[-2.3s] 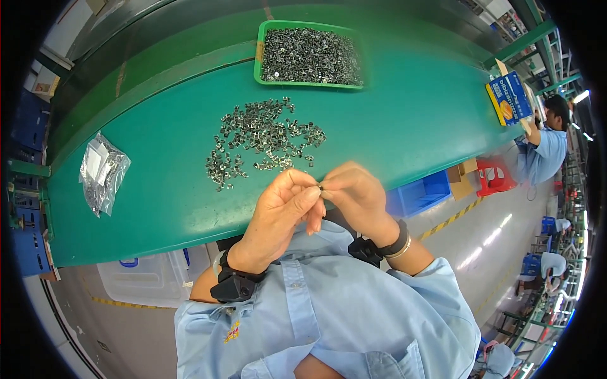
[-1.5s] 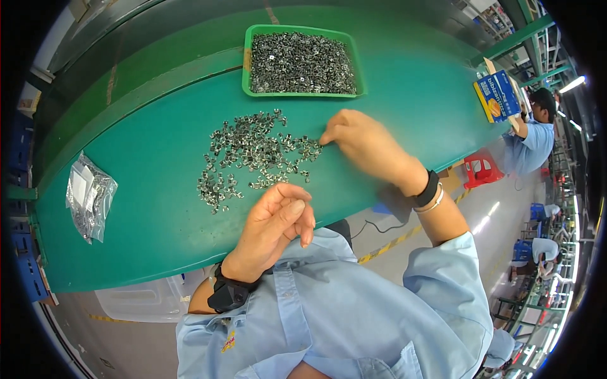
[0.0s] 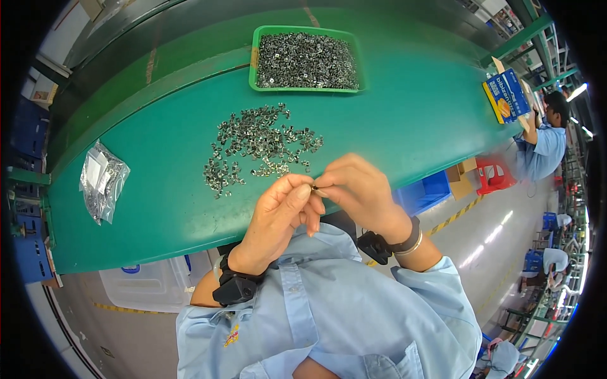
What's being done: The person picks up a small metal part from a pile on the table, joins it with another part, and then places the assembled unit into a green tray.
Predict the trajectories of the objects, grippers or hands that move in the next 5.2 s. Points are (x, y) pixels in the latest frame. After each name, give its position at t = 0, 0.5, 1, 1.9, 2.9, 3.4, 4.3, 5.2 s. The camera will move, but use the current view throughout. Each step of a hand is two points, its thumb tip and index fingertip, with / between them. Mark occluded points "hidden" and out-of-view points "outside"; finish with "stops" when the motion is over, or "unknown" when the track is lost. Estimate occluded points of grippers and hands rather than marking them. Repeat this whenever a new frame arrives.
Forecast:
small metal part: (314, 187) (316, 192) (317, 192) (319, 206) (318, 195) hidden hidden hidden
small metal part: hidden hidden hidden hidden hidden hidden (322, 161) (316, 192)
left hand: (303, 187)/(314, 187) (306, 191)/(311, 192) (307, 192)/(310, 196) (307, 198)/(310, 203) (307, 196)/(313, 195) (293, 185)/(305, 181) (302, 180)/(313, 176) (306, 192)/(316, 192)
right hand: (320, 192)/(323, 183) (319, 199)/(322, 189) (322, 199)/(325, 192) (321, 208)/(325, 204) (321, 199)/(325, 192) (330, 72)/(330, 66) (331, 164)/(332, 155) (322, 197)/(325, 188)

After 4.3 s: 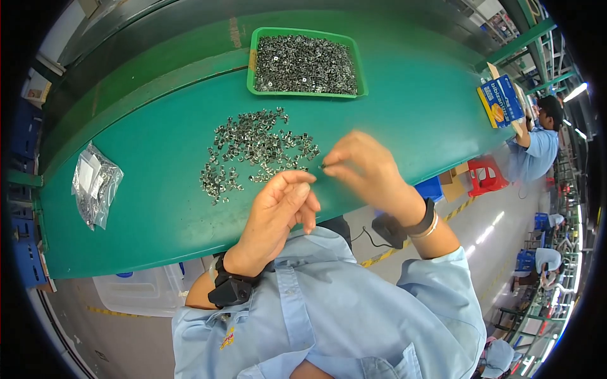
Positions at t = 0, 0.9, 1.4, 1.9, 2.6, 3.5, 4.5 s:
small metal part: (322, 167) (317, 198) (318, 203) (324, 213) (324, 211) (324, 212) hidden
left hand: (303, 187)/(314, 182) (307, 199)/(316, 198) (307, 201)/(316, 200) (314, 209)/(316, 212) (312, 204)/(317, 208) (313, 205)/(315, 214) (295, 196)/(307, 192)
right hand: (331, 170)/(333, 161) (322, 204)/(326, 195) (324, 206)/(328, 199) (326, 216)/(331, 208) (326, 213)/(332, 207) (327, 215)/(331, 209) (331, 151)/(328, 142)

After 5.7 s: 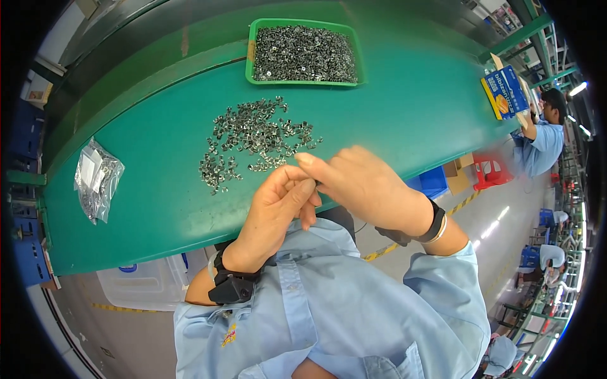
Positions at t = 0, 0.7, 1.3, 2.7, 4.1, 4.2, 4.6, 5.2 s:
small metal part: hidden (316, 193) (317, 197) (325, 205) hidden hidden hidden hidden
small metal part: hidden hidden hidden hidden (317, 144) (318, 143) (322, 175) (321, 187)
left hand: (306, 181)/(314, 180) (307, 191)/(314, 192) (306, 194)/(312, 192) (314, 197)/(314, 201) (300, 187)/(310, 187) (299, 187)/(309, 185) (308, 183)/(319, 180) (309, 185)/(316, 186)
right hand: (326, 186)/(302, 155) (327, 200)/(326, 191) (324, 203)/(326, 193) (326, 206)/(329, 203) (328, 142)/(329, 135) (326, 144)/(326, 136) (326, 184)/(324, 167) (328, 195)/(324, 177)

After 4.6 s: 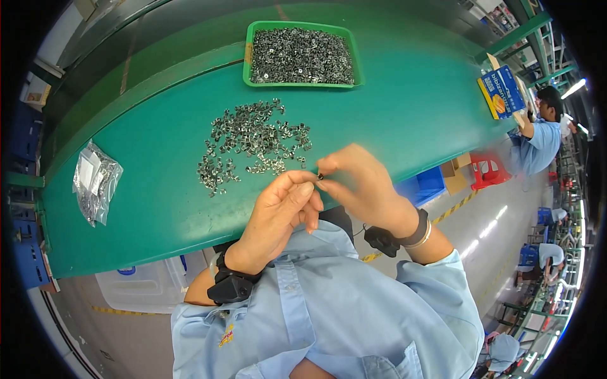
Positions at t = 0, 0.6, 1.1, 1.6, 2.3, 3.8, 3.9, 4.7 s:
small metal part: (321, 176) (319, 188) (319, 192) (323, 202) (325, 206) hidden hidden hidden
left hand: (306, 184)/(318, 181) (307, 186)/(314, 187) (308, 190)/(314, 188) (313, 197)/(312, 200) (316, 201)/(317, 205) (299, 185)/(309, 183) (294, 185)/(304, 180) (305, 183)/(316, 182)
right hand: (324, 185)/(322, 168) (326, 196)/(322, 178) (324, 198)/(327, 190) (327, 209)/(330, 200) (329, 210)/(332, 203) (340, 112)/(341, 105) (332, 60)/(331, 55) (335, 182)/(336, 173)

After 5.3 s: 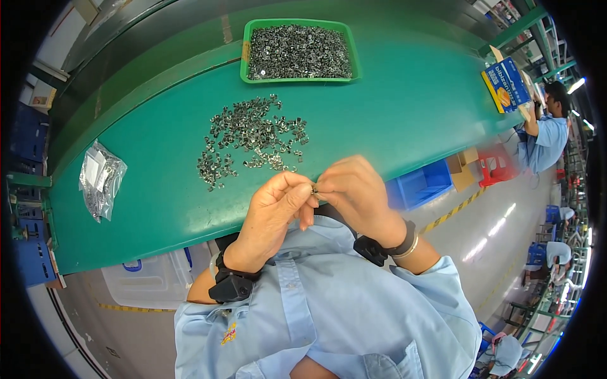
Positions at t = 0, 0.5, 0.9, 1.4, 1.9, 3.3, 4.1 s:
small metal part: (314, 189) (315, 193) (321, 191) (320, 200) (326, 140) hidden hidden
left hand: (301, 185)/(310, 190) (303, 190)/(310, 191) (308, 188)/(314, 190) (307, 193)/(313, 198) (295, 178)/(303, 178) (298, 175)/(312, 175) (295, 177)/(304, 181)
right hand: (323, 193)/(325, 187) (320, 197)/(325, 193) (327, 195)/(329, 190) (322, 204)/(328, 197) (334, 143)/(336, 138) (316, 178)/(318, 167) (314, 186)/(315, 178)

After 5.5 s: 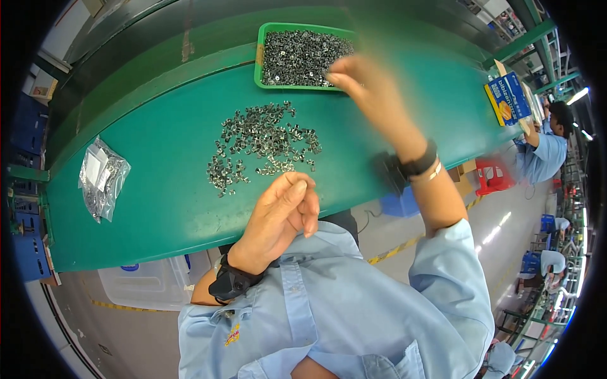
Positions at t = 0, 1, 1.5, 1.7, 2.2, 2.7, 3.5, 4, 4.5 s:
small metal part: hidden (324, 175) (325, 187) (324, 190) (326, 191) (326, 199) hidden hidden hidden
left hand: (297, 183)/(310, 185) (315, 179)/(321, 174) (317, 187)/(322, 187) (314, 187)/(320, 190) (320, 188)/(319, 191) (314, 191)/(319, 198) (295, 181)/(307, 178) (300, 179)/(311, 174) (317, 182)/(323, 179)
right hand: (331, 80)/(333, 73) (333, 182)/(333, 171) (330, 190)/(333, 181) (329, 194)/(331, 185) (331, 197)/(334, 189) (328, 204)/(332, 197) (327, 119)/(327, 112) (329, 151)/(329, 143) (328, 193)/(312, 175)

